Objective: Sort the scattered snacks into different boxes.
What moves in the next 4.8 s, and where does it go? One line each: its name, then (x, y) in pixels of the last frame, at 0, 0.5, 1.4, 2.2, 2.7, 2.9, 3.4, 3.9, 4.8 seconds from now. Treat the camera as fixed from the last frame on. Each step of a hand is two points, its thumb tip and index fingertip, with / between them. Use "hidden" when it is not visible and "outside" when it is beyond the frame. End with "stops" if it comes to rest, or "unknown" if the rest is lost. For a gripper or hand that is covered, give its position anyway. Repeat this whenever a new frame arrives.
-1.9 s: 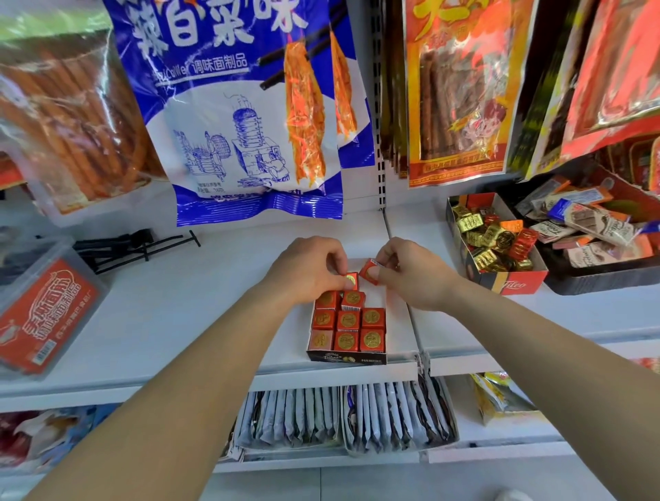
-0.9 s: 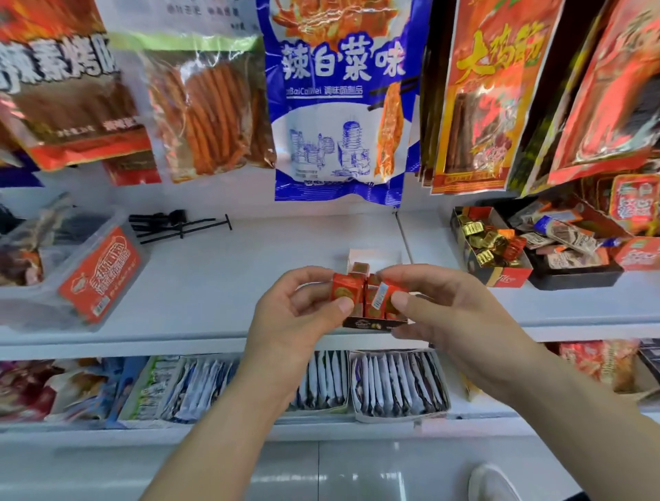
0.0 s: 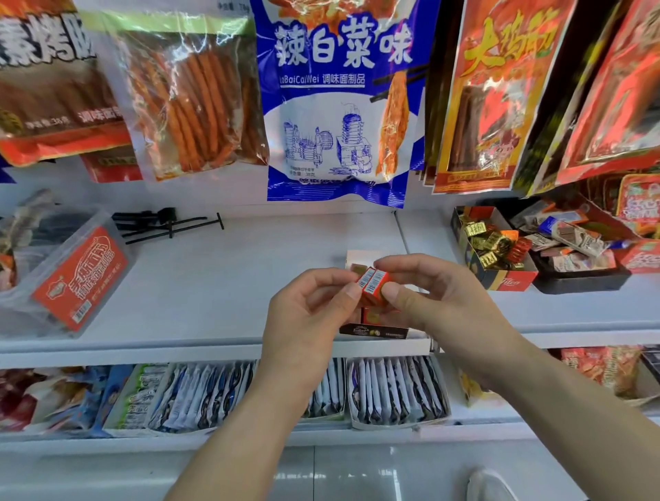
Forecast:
red cube candy with gold seal: (365, 278) (358, 281) hidden hidden hidden hidden (347, 286) stops
red cube candy with gold seal: (378, 286) (408, 261) (388, 273) (388, 278) (387, 282) stops
left hand: (356, 287)/(359, 277) (356, 264)/(364, 257) (369, 274)/(371, 275) (368, 272)/(376, 273) (365, 273)/(371, 269) (364, 275)/(371, 272) (347, 262)/(354, 261) (338, 257)/(354, 254) (339, 273)/(344, 253)
right hand: (385, 290)/(376, 272) (403, 260)/(399, 249) (385, 270)/(376, 265) (377, 265)/(372, 276) (384, 269)/(376, 271) (379, 275)/(375, 280) (376, 282)/(373, 274) (385, 278)/(375, 269) (364, 263)/(346, 264)

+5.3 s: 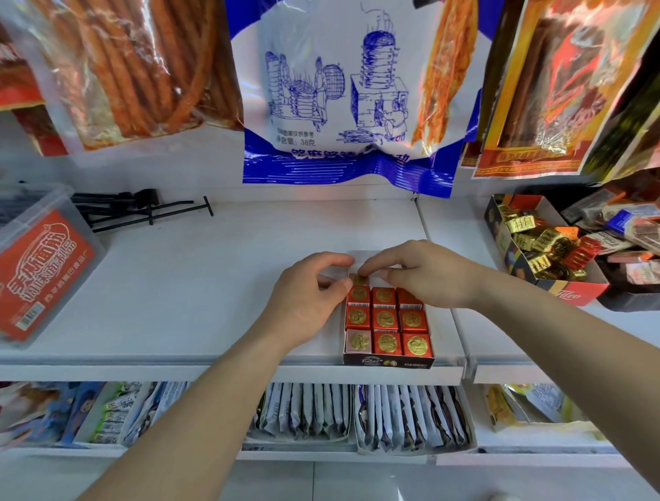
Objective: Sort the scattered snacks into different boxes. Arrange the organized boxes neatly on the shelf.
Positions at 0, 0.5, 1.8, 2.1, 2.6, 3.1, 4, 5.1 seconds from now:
black and white candy box: (387, 323) (386, 321) (370, 305) stops
red and black candy box: (546, 252) (546, 252) (573, 268) (574, 293) (567, 293) stops
gold foil chocolate: hidden hidden hidden hidden (571, 275) (569, 269) (638, 248) (571, 320)
gold foil chocolate: hidden hidden hidden hidden hidden (585, 264) (654, 277) (631, 291)
small orange snack packet: (567, 233) (567, 233) (567, 233) (553, 272) (570, 237) hidden hidden hidden
left hand: (348, 277)/(354, 256) (384, 356)/(375, 285) (551, 300)/(527, 252) (539, 297)/(536, 275) (560, 286)/(556, 262) (556, 281)/(568, 254) (592, 236)/(616, 225) (564, 304)/(561, 303)
right hand: (380, 268)/(356, 271) (409, 327)/(396, 272) (564, 332)/(550, 291) (607, 308)/(596, 276) (609, 241)/(615, 207) (601, 259)/(591, 259) outside (639, 294)/(636, 273)

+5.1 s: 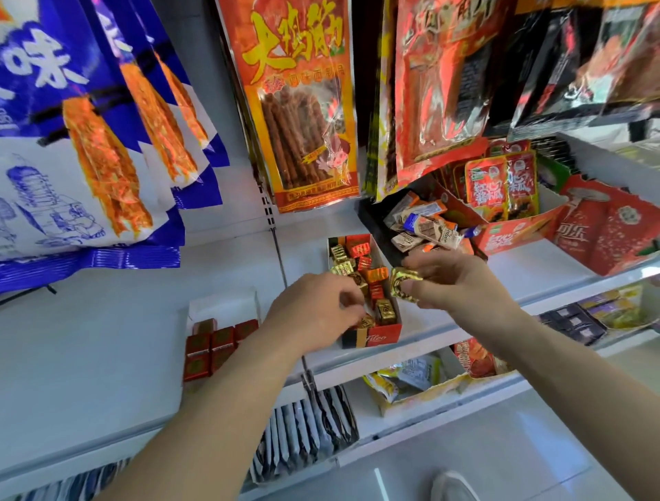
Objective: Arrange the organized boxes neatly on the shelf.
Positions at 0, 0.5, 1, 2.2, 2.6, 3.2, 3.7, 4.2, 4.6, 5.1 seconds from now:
gold foil chocolate: (364, 319) hidden hidden (343, 326) stops
gold foil chocolate: (405, 283) (396, 286) (394, 288) hidden (344, 309) stops
red foil chocolate with gold seal: hidden hidden hidden (335, 293) (389, 271) (364, 249) (393, 248) (386, 245) (382, 283) (386, 259)
red foil chocolate with gold seal: hidden hidden hidden hidden hidden hidden (353, 255) (344, 254) (350, 287) hidden
left hand: (365, 305)/(367, 303) (369, 317)/(378, 316) (359, 322)/(369, 316) (330, 281)/(332, 270) (343, 260)/(349, 247) (342, 271)/(341, 253) (362, 255)/(354, 240) (336, 247)/(335, 246) (358, 313)/(345, 273) (346, 285)/(342, 246)
right hand: (403, 286)/(402, 269) (393, 290)/(393, 271) (389, 292)/(390, 273) (357, 268)/(348, 266) (394, 264)/(390, 263) (369, 239)/(366, 237) (398, 240)/(396, 246) (396, 239)/(386, 238) (388, 275)/(381, 272) (386, 255)/(389, 251)

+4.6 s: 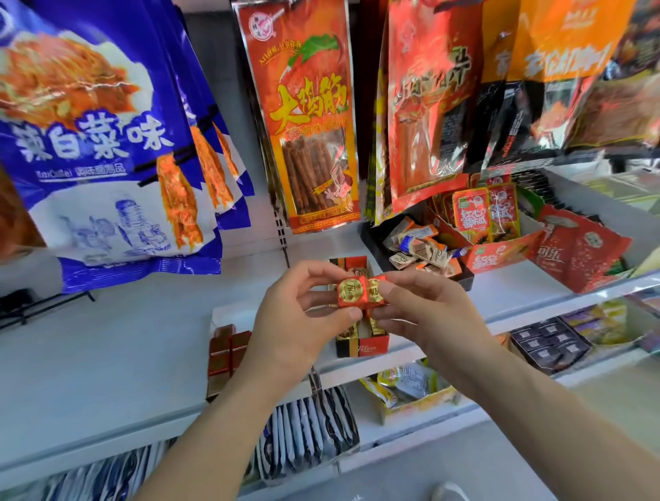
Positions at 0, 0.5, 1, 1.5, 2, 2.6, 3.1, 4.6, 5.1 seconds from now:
red foil chocolate with gold seal: (377, 290) (382, 273) (400, 282) (403, 292) (397, 288) (370, 324) (375, 321) (394, 300) (376, 319)
gold foil chocolate: (376, 327) (376, 327) (376, 327) (369, 327) (366, 309) (332, 307) (334, 306) hidden (347, 305)
left hand: (358, 314)/(348, 281) (349, 293)/(346, 261) (388, 314)/(371, 314) (374, 320)/(376, 311) (368, 300)/(363, 293) (330, 296)/(329, 290) (332, 295)/(332, 288) (378, 318)/(377, 310) (345, 291)/(351, 291)
right hand: (383, 284)/(377, 282) (382, 269)/(385, 266) (401, 279)/(402, 269) (403, 291)/(404, 277) (400, 287)/(396, 273) (366, 314)/(354, 308) (370, 314)/(362, 307) (392, 293)/(391, 285) (374, 306)/(369, 307)

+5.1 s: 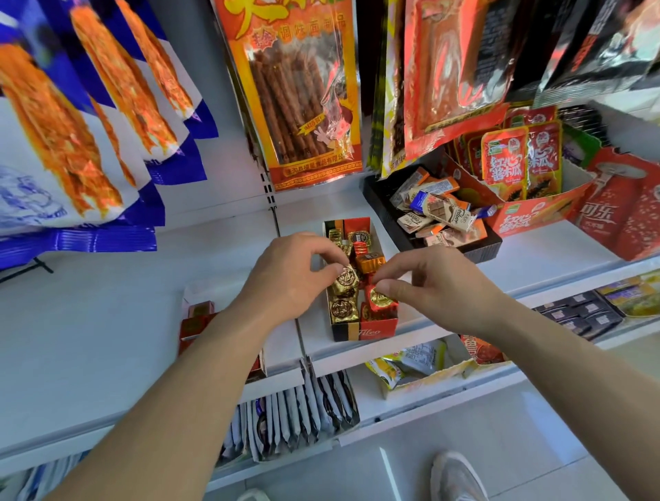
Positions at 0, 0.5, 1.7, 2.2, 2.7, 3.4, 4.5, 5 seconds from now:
red foil chocolate with gold seal: (381, 299) (374, 310) stops
red foil chocolate with gold seal: hidden hidden (413, 250) (423, 255) (374, 245) (374, 237) (390, 242) (380, 246)
red foil chocolate with gold seal: hidden hidden (356, 245) (372, 223) (349, 243) (352, 241) (355, 253) hidden
left hand: (343, 263)/(350, 262) (347, 253)/(352, 250) (373, 242)/(363, 224) (372, 228)/(374, 208) (342, 254)/(349, 223) (352, 256)/(352, 223) (370, 269)/(367, 234) (355, 246)/(357, 230)
right hand: (378, 282)/(372, 283) (369, 297)/(369, 299) (402, 249)/(413, 243) (412, 244)/(421, 238) (382, 249)/(377, 223) (377, 245)/(376, 214) (392, 254)/(387, 236) (384, 256)/(375, 236)

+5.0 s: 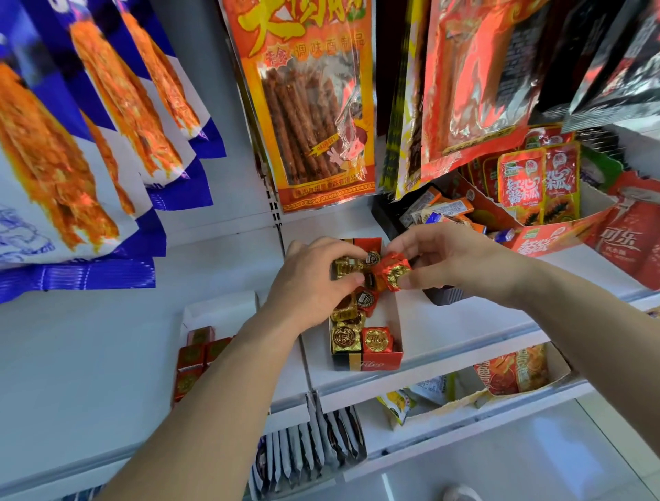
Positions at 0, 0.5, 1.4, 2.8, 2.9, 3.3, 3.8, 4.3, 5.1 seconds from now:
gold foil chocolate: (348, 319) (348, 319) (348, 319) (348, 319) (348, 319) (348, 319) (348, 319) (356, 319) (347, 291)
red foil chocolate with gold seal: (393, 273) (416, 275) (382, 303) (377, 299) stops
gold foil chocolate: hidden hidden hidden (369, 269) (367, 268) (371, 269) (382, 264) (381, 279) (382, 272)
left hand: (366, 270)/(368, 254) (390, 300)/(379, 247) (356, 270)/(365, 264) (347, 304)/(361, 293) (354, 301)/(364, 293) (365, 312)/(357, 295) (354, 268)/(358, 267) (357, 303)/(370, 301) (350, 278)/(357, 260)
right hand: (398, 284)/(388, 262) (417, 288)/(411, 267) (386, 302)/(361, 283) (377, 265)/(383, 271) (376, 269)/(379, 276) (383, 276)/(377, 279) (387, 267)/(382, 255) (384, 283)/(383, 269) (388, 275)/(384, 265)

